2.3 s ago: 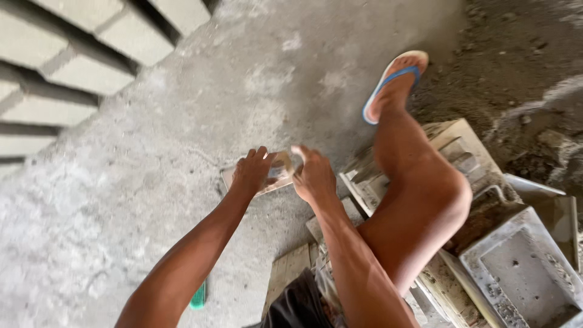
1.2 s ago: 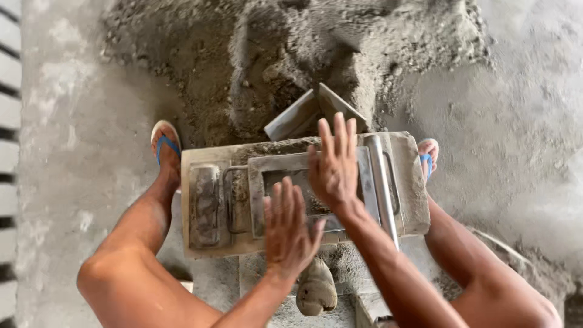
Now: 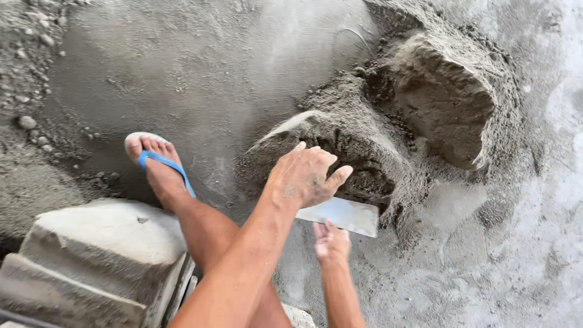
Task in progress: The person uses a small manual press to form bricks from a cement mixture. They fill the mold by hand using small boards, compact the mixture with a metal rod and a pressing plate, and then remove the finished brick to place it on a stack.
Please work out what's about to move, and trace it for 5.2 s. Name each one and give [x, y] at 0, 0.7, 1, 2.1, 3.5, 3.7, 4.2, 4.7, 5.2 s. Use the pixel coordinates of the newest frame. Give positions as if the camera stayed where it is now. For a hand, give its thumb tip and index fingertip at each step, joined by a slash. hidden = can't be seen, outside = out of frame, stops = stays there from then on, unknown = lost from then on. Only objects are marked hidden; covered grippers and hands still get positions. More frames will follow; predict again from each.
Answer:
flat rectangular scraper board: [339, 215] [342, 191] outside outside outside outside outside outside outside
left hand: [347, 175]/[332, 165] [240, 183]/[239, 160] outside outside outside outside outside outside outside
right hand: [330, 224]/[337, 222] [344, 181]/[358, 177] [139, 296]/[147, 259] outside outside outside outside outside outside

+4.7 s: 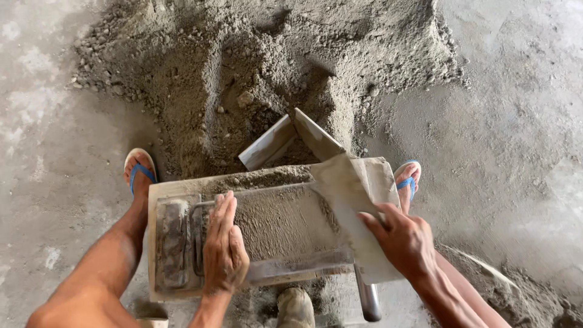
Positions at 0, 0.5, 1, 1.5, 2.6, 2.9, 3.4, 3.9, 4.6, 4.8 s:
flat rectangular scraper board: [357, 217] [318, 209] [279, 248] [346, 224] [458, 261] outside outside outside stops
left hand: [232, 233]/[234, 203] [227, 233]/[229, 203] [183, 248]/[188, 212] [233, 238]/[233, 208] [383, 253]/[391, 229] outside [517, 267]/[506, 260] [389, 139]/[386, 138] [206, 196]/[210, 191] [178, 236]/[149, 243]
right hand: [362, 220]/[372, 218] [327, 229]/[327, 215] [290, 260]/[303, 247] [359, 229]/[375, 210] [483, 294]/[503, 268] outside [548, 320]/[558, 307] [378, 203]/[368, 180] [273, 223]/[253, 204] [244, 244]/[236, 228]

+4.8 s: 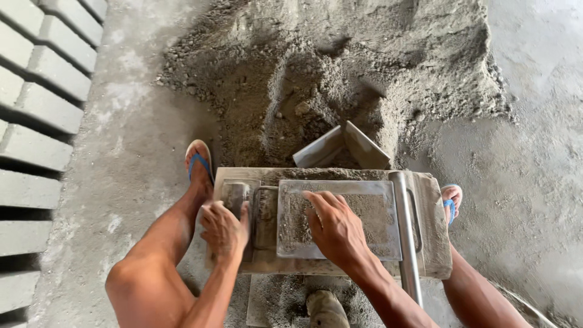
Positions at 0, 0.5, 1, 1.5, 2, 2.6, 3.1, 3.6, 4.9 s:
metal pressing plate with thick grip: [233, 214] [220, 213] [344, 216] [344, 218] [341, 216] [328, 217] [325, 220] [337, 215] [335, 216]
steel rod: [407, 244] [407, 244] [404, 243] [405, 245] [419, 248] [386, 230] [388, 222] [350, 254] [354, 255]
left hand: [245, 209]/[222, 210] [241, 208]/[218, 212] [365, 241]/[350, 208] [368, 241]/[353, 208] [372, 237]/[358, 196] [324, 255]/[310, 195] [324, 254]/[311, 196] [325, 255]/[312, 196] [324, 257]/[310, 201]
right hand: [315, 214]/[307, 201] [441, 241]/[443, 231] [424, 247]/[412, 256] [428, 243]/[422, 235] [425, 228]/[425, 222] [376, 223]/[370, 222] [376, 240]/[379, 231] [341, 234]/[336, 253] [345, 238]/[337, 258]

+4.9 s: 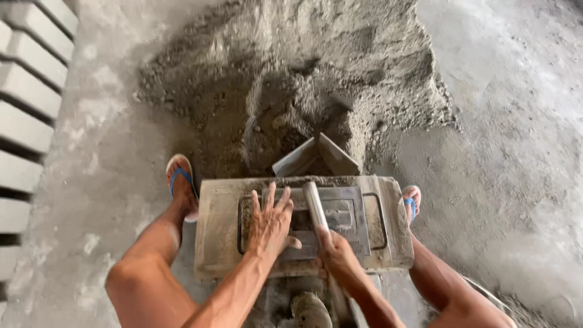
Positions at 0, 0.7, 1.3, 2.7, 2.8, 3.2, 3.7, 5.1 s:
metal brick mold with side handles: [312, 223] [312, 223] [312, 223] [315, 223] [315, 224] [318, 246] outside [313, 301]
metal pressing plate with thick grip: [312, 219] [314, 218] [313, 220] [316, 220] [317, 223] [316, 244] outside outside
steel rod: [331, 251] [342, 253] [328, 247] [392, 225] stops
left hand: [305, 254]/[290, 206] [304, 251]/[291, 204] [302, 253]/[289, 203] [249, 186]/[253, 209] [250, 193]/[252, 208] [290, 181]/[276, 197] [258, 288]/[252, 311] outside
right hand: [322, 235]/[316, 253] [340, 242]/[335, 255] [322, 234]/[321, 250] [397, 199]/[389, 195] [377, 195]/[374, 193] [392, 263]/[379, 268] [393, 306]/[364, 316] outside

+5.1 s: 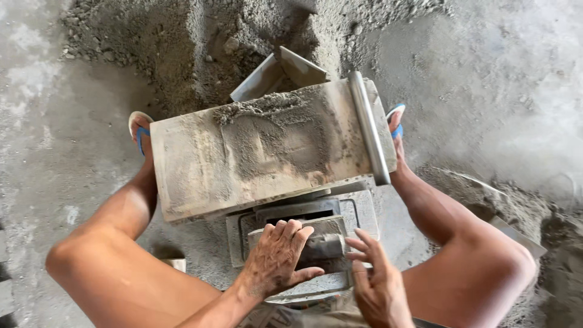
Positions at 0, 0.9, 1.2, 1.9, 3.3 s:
metal pressing plate with thick grip: [305, 246] [216, 171] [164, 161] [177, 169] hidden
gray cement brick: hidden [280, 243] [287, 245] [300, 249] hidden
left hand: [325, 276]/[306, 238] [239, 191]/[211, 176] [192, 167]/[162, 163] [230, 225]/[253, 235] unknown
right hand: [358, 264]/[355, 235] [247, 179]/[234, 146] [185, 145]/[164, 125] [365, 224]/[347, 227] unknown

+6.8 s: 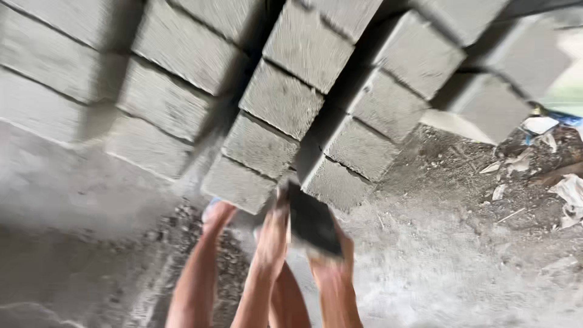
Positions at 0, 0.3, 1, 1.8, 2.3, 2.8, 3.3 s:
black rectangular base plate: [314, 223] outside hidden hidden hidden outside outside
left hand: [228, 215]/[231, 215] outside unknown
right hand: [335, 230]/[322, 225] outside unknown

